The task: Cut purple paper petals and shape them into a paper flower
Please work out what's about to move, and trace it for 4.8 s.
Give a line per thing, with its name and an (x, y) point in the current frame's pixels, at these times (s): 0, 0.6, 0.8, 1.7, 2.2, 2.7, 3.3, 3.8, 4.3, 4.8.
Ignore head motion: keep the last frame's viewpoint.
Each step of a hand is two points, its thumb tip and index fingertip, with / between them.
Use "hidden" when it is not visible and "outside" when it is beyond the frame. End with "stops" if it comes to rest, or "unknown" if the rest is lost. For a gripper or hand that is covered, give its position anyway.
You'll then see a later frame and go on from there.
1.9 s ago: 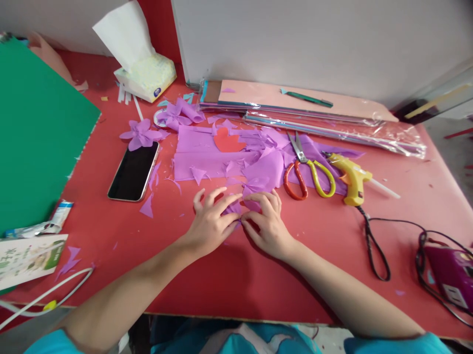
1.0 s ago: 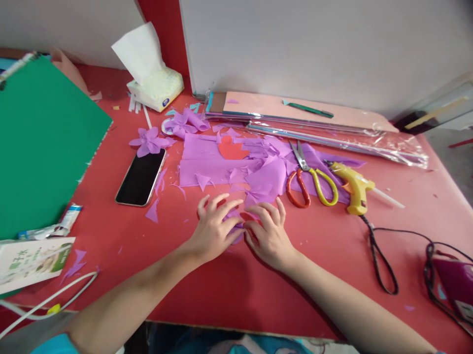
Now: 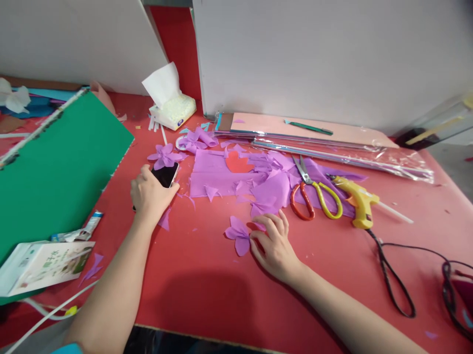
finished purple paper flower: (166, 155) (171, 152) (181, 146) (187, 148) stops
left hand: (176, 184)/(149, 166) (166, 160)/(165, 153) (184, 154)/(184, 148) (238, 224)/(234, 210) (240, 228)/(234, 216) (247, 239)/(250, 233) (245, 239)/(248, 239) (243, 239)/(246, 242) (244, 241)/(247, 243) (240, 236)/(242, 241)

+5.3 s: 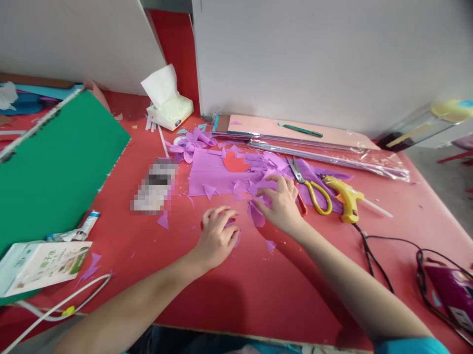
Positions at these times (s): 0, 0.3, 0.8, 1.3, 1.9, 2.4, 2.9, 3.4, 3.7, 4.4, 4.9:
purple paper petal piece: (256, 213) (256, 213) (256, 213) (256, 213) (256, 213) (256, 213) (256, 213) (256, 214) (256, 214) (259, 238) (259, 237)
right hand: (256, 199)/(257, 198) (252, 203)/(253, 199) (254, 204)/(255, 199) (257, 198)/(257, 196) (279, 186)/(273, 186) (291, 193)/(291, 196) (253, 202)/(256, 199) (256, 203)/(258, 202) (258, 203)/(257, 205) (254, 228)/(253, 224) (251, 224)/(251, 222)

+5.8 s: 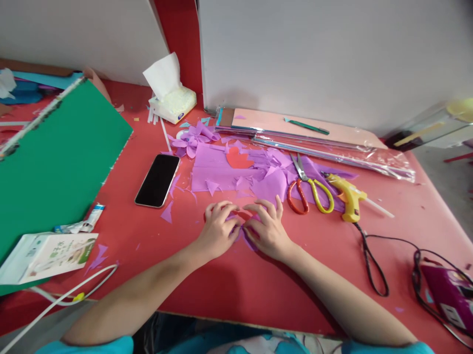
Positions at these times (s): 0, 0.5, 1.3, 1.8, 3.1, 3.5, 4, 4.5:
purple paper petal piece: (251, 237) (252, 235) (251, 233) (254, 226) (253, 222) (253, 222) (253, 234) (251, 237)
left hand: (238, 223)/(240, 226) (240, 224)/(240, 228) (240, 225)/(242, 227) (239, 225)/(241, 227) (234, 216)/(236, 218) (235, 214)/(235, 216) (227, 213)/(230, 219) (227, 218)/(231, 227)
right hand: (246, 225)/(247, 227) (248, 223)/(248, 225) (247, 227)/(246, 227) (246, 225)/(247, 228) (244, 226)/(239, 222) (246, 228)/(239, 222) (250, 222)/(251, 219) (250, 224)/(250, 225)

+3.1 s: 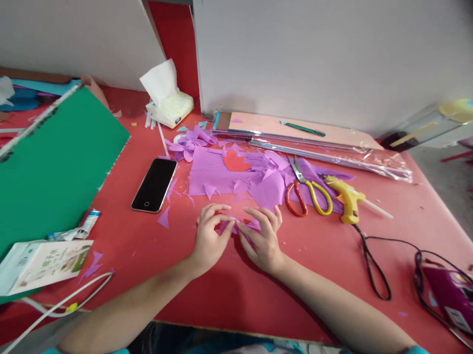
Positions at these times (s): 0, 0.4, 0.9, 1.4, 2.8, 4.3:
purple paper petal piece: (251, 226) (250, 225) (251, 238) (249, 241) (242, 240) hidden
left hand: (232, 220)/(234, 222) (233, 218)/(232, 220) (225, 217)/(228, 223) (225, 222)/(229, 231) (234, 227)/(234, 234) (234, 229)/(235, 234)
right hand: (242, 230)/(237, 226) (244, 232)/(237, 226) (249, 225)/(250, 222) (248, 227)/(248, 229) (240, 228)/(239, 230) (241, 226)/(241, 230)

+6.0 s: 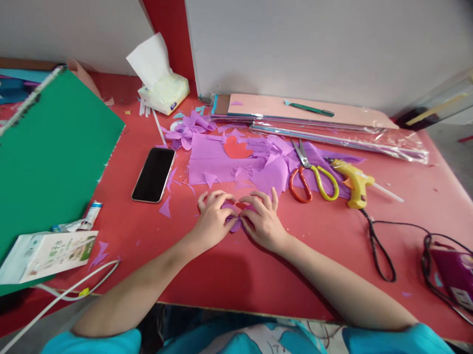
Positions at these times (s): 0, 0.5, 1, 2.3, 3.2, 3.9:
partly assembled purple paper flower: (234, 218) (233, 218) (233, 218) (234, 222) (245, 215) (240, 215)
left hand: (236, 215)/(237, 220) (237, 217)/(236, 220) (237, 217)/(236, 222) (236, 221)/(235, 220) (246, 217)/(242, 216) (239, 216)/(240, 212)

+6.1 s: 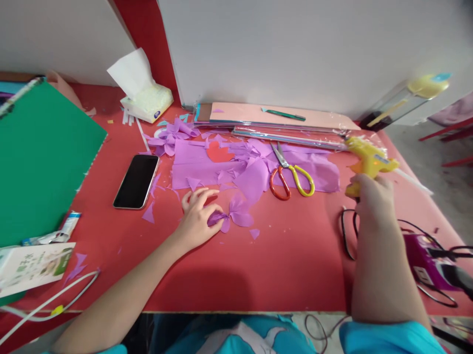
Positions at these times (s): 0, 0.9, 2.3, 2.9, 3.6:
yellow hot glue gun: hidden (280, 194) (276, 208) stops

